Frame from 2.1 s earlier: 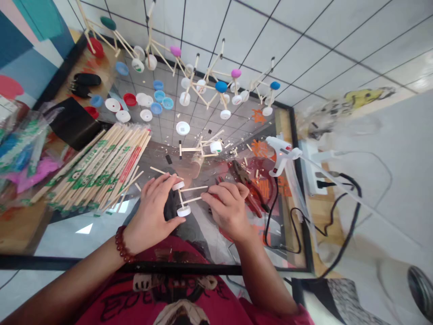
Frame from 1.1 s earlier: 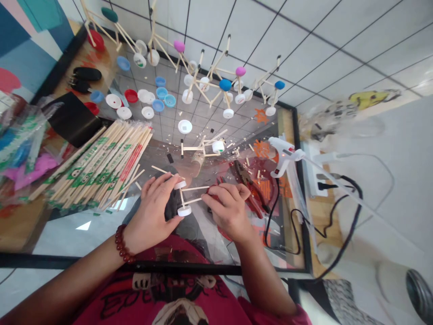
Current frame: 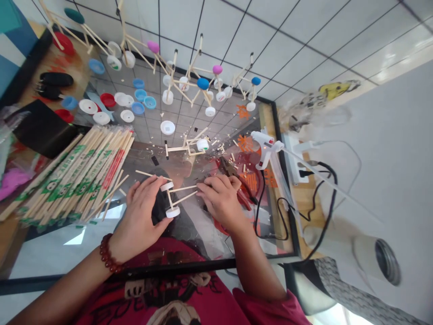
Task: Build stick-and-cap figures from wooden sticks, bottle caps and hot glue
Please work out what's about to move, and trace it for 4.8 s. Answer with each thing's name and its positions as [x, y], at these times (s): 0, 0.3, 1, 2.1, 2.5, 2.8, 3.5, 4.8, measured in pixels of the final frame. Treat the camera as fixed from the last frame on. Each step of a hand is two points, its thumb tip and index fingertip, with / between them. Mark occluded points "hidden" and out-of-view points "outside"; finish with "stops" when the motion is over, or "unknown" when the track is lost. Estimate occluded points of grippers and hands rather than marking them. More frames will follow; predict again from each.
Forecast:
V-shaped stick frame with two white cap wheels: [174, 199] [174, 199] [174, 198] [167, 204] stops
left hand: [166, 210]/[169, 180] [165, 210]/[169, 181] [165, 211]/[168, 178] [158, 216]/[157, 187] stops
right hand: [199, 190]/[197, 188] [201, 189]/[196, 190] [204, 188]/[196, 185] [198, 191]/[191, 193] [203, 199]/[201, 204] [201, 193]/[193, 192] [198, 193]/[189, 195] [198, 192]/[190, 191]

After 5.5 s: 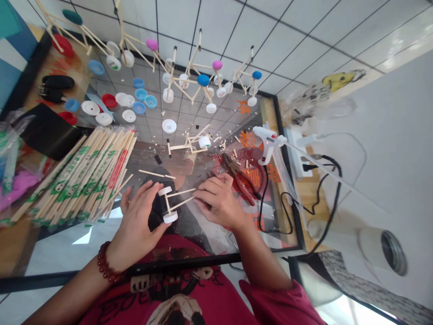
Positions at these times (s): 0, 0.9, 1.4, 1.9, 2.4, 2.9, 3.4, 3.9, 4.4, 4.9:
right hand: [197, 196]/[194, 199] [196, 196]/[195, 195] [194, 187]/[193, 187] [178, 195]/[177, 198] [180, 194]/[177, 200] [179, 195]/[177, 200] [180, 208]/[174, 196] [178, 208]/[176, 207] [179, 196]/[172, 199] [180, 197]/[172, 200]

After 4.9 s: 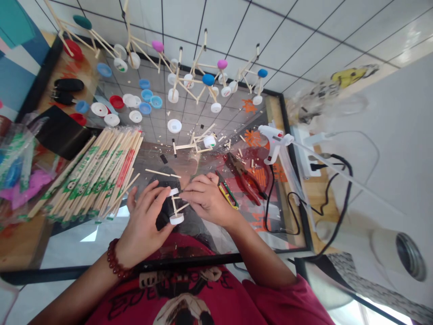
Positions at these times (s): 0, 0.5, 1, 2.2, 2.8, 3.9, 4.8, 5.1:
yellow and black utility knife: [227, 193] [227, 193] [227, 193] [227, 193] [227, 193] [223, 187] [195, 207] [186, 209]
left hand: [168, 213]/[172, 191] [169, 213]/[172, 191] [168, 214]/[171, 191] [171, 218]/[168, 187] [157, 216]/[147, 195] [144, 208]/[144, 207] [130, 196]/[131, 197] [128, 199]/[129, 201]
right hand: [186, 196]/[178, 199] [204, 193]/[205, 198] [201, 194]/[201, 198] [200, 193]/[197, 195] [238, 172]/[233, 172] [223, 191]/[228, 187] [201, 211]/[195, 195] [192, 214]/[189, 200]

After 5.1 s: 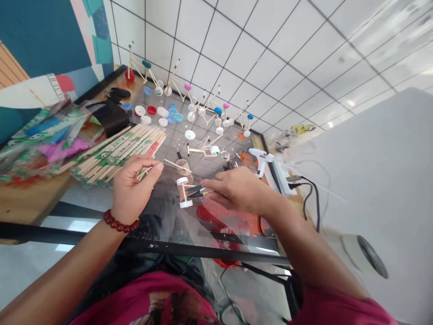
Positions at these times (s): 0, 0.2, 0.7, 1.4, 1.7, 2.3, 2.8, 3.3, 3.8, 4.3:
yellow and black utility knife: [200, 190] [197, 193] [196, 193] [195, 190] [216, 183] [235, 200] hidden hidden hidden hidden
left hand: [160, 165]/[160, 168] [159, 166]/[160, 167] [158, 166]/[160, 167] [158, 165]/[159, 166] [158, 165]/[158, 167] [167, 169]/[166, 168] [186, 212]/[184, 174] [185, 208]/[187, 179] [185, 207]/[186, 180] [185, 211]/[187, 177]
right hand: [206, 191]/[201, 185] [204, 193]/[195, 187] [203, 192]/[192, 186] [199, 190]/[198, 189] [220, 186]/[214, 177] [234, 203]/[235, 201] [200, 183]/[196, 180] [197, 187]/[194, 186] [199, 186]/[196, 189] [206, 180]/[202, 178]

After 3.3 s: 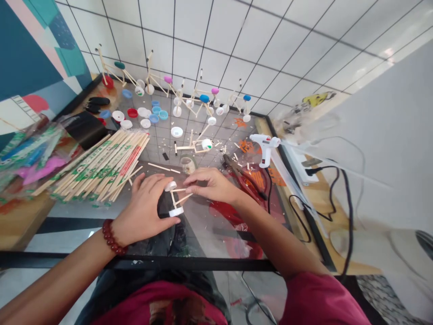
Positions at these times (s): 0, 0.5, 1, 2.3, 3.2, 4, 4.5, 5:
white hot glue gun: [265, 144] [265, 144] [265, 144] hidden [203, 184] [206, 184] stops
right hand: [184, 191]/[182, 189] [188, 189]/[185, 193] [194, 182]/[190, 179] unknown

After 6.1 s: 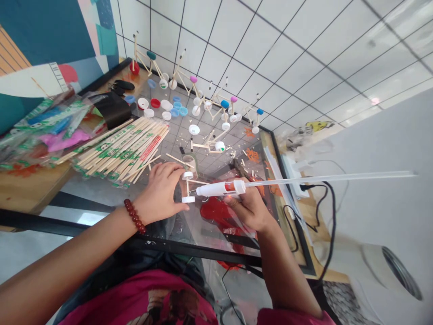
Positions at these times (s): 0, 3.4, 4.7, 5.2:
white hot glue gun: [223, 189] [279, 157] [295, 167] [295, 167]
left hand: [187, 206]/[190, 176] [163, 157]/[163, 150] [150, 150]/[151, 143] [151, 149]/[150, 141]
right hand: [223, 195]/[224, 201] [267, 159]/[269, 155] unknown

